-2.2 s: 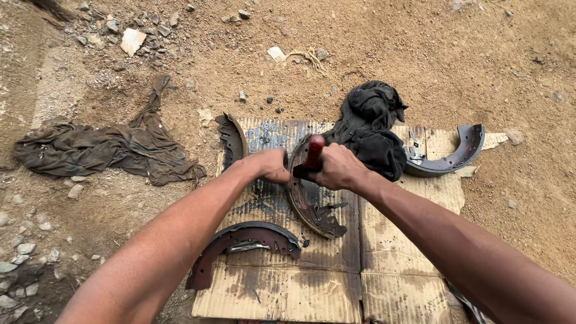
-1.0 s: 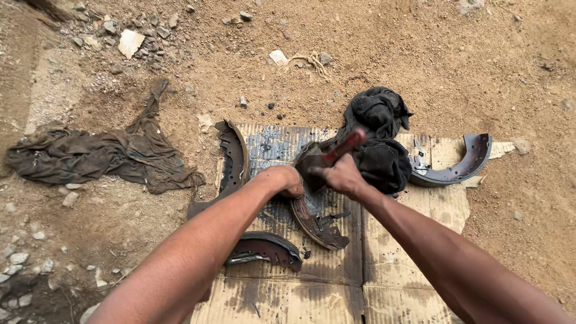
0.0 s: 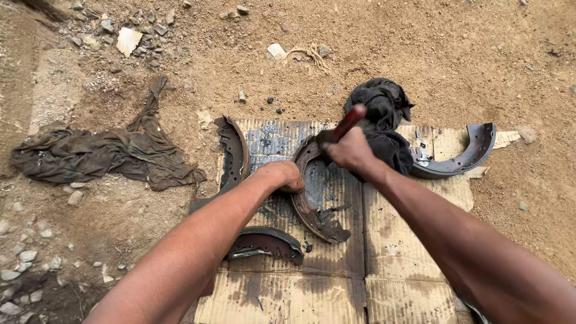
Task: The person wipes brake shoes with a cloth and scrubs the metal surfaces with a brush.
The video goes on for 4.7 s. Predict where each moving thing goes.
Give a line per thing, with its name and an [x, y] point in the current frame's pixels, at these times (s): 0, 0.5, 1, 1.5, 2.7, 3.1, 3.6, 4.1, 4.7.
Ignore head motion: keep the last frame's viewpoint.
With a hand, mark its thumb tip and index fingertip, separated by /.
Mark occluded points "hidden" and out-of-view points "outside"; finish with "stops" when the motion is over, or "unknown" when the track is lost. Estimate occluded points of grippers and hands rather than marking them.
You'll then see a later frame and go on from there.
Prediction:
red-handled brush: [340, 131] [359, 137] [352, 130] [350, 124] [337, 131] [325, 138] [330, 135] [337, 125] [331, 135]
left hand: [301, 183]/[288, 181] [302, 181]/[290, 178] [307, 180]/[292, 182] [304, 180]/[290, 178] [289, 173]/[276, 182] [289, 173]/[275, 180] [290, 174]/[274, 179] [289, 173]/[274, 181] [288, 171]/[276, 173]
right hand: [326, 148]/[326, 148] [342, 150]/[346, 144] [340, 142]/[358, 123] [339, 134]/[353, 110] [367, 71]/[354, 99] [354, 72]/[344, 98] [358, 79]/[346, 98] [349, 82]/[350, 98] [349, 85]/[349, 100]

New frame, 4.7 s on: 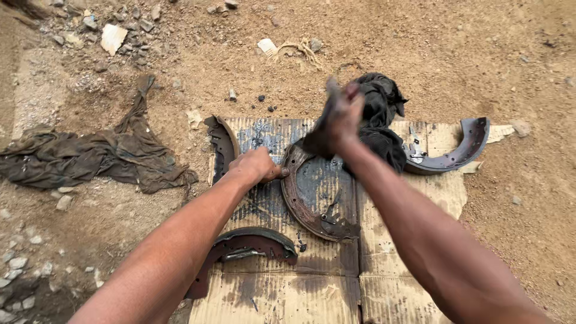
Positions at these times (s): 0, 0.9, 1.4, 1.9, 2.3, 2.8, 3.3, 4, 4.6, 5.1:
red-handled brush: [324, 134] [322, 148] [324, 142] [330, 127] [316, 143] [312, 144] [308, 162] [310, 172] [306, 178] [309, 159]
right hand: [342, 82]/[342, 97] [327, 94]/[336, 103] [336, 91]/[343, 104] [343, 82]/[344, 100] [332, 92]/[331, 107] [333, 99]/[332, 115] [324, 113]/[333, 121] [315, 127]/[327, 130] [290, 132]/[300, 144] [306, 108]/[311, 122]

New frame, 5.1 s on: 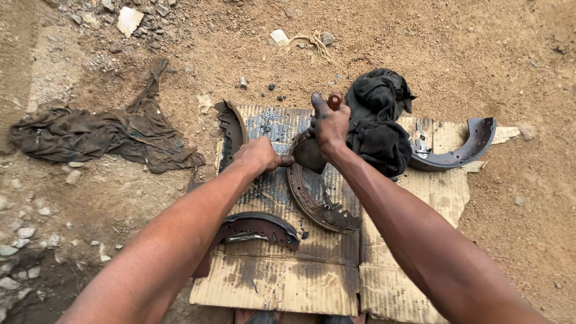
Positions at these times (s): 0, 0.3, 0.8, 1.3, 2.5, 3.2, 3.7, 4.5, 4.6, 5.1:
red-handled brush: [314, 147] [321, 156] [338, 186] [333, 159] [320, 159] [325, 175] [321, 137] [326, 170] [326, 157] [323, 169]
rusty brown brake shoe: [298, 184] [298, 185] [303, 183] [299, 155] [300, 151] [295, 155] [296, 153] [298, 154] [298, 158] [297, 150]
left hand: [291, 163]/[264, 161] [291, 165]/[269, 169] [303, 156]/[284, 158] [297, 125]/[275, 132] [287, 147]/[283, 149] [287, 141]/[284, 138] [291, 141]/[280, 140] [293, 142]/[284, 148] [289, 143]/[283, 145] [292, 138]/[279, 141]
right hand: [314, 96]/[317, 110] [314, 114]/[320, 124] [321, 143]/[336, 147] [325, 113]/[335, 125] [296, 129]/[312, 129] [312, 136]/[323, 142] [312, 102]/[325, 107] [300, 136]/[310, 135] [308, 127]/[311, 125] [295, 139]/[310, 139]

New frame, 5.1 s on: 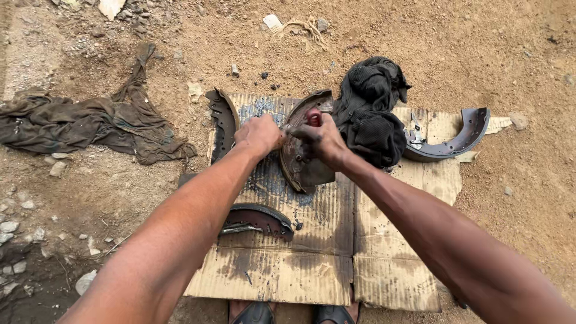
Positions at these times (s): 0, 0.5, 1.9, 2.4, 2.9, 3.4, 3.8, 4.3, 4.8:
red-handled brush: [316, 162] [324, 141] [318, 150] [319, 158] [310, 152] [317, 162] [317, 163] [314, 163] [319, 167]
left hand: [285, 132]/[271, 134] [283, 132]/[273, 136] [272, 141]/[271, 151] [283, 141]/[266, 145] [278, 152]/[263, 149] [280, 149]/[267, 142] stops
right hand: [289, 133]/[303, 132] [308, 112]/[320, 114] [311, 113]/[320, 114] [298, 129]/[309, 128] [292, 122]/[302, 122] [298, 126]/[307, 126] [303, 130]/[310, 125] [292, 138]/[302, 133] [299, 134]/[308, 130]

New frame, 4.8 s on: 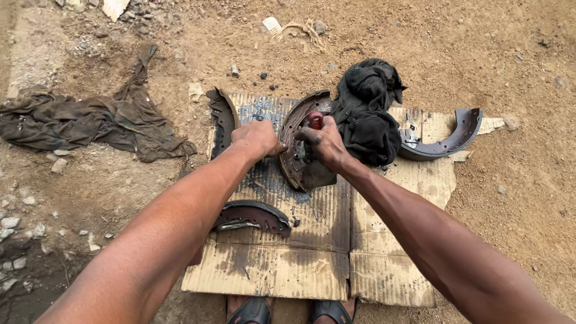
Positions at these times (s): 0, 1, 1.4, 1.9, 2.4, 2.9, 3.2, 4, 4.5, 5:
red-handled brush: [318, 166] [318, 163] [317, 164] [317, 161] [327, 170] [320, 151] [320, 162] [325, 163] [321, 119] [320, 129]
right hand: [298, 133]/[308, 129] [301, 132]/[309, 131] [303, 126]/[314, 125] [308, 126]/[315, 130] [312, 140]/[323, 131] [305, 119]/[307, 121] [306, 118]/[309, 118] [303, 144]/[313, 126] [297, 82]/[307, 84] [309, 145]/[301, 129]

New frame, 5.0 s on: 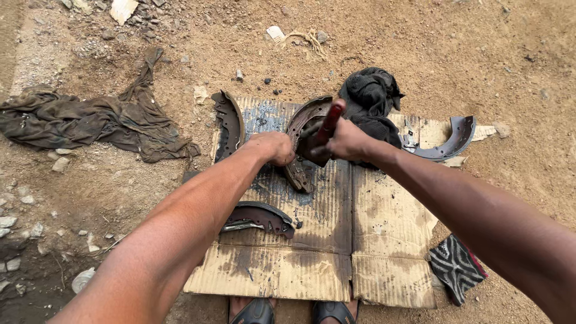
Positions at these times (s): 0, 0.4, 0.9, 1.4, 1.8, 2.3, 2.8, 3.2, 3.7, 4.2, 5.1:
red-handled brush: [324, 136] [327, 141] [320, 149] [310, 143] [316, 138] [328, 148] [318, 141] [317, 141] [323, 155] [322, 150] [333, 172]
right hand: [313, 151]/[306, 136] [318, 162]/[322, 151] [329, 166]/[320, 152] [324, 162]/[315, 152] [326, 156]/[319, 141] [334, 164]/[325, 146] [325, 157]/[319, 144] [328, 155]/[323, 147] [330, 161]/[320, 160] [333, 160]/[326, 162] [352, 178]/[336, 184]

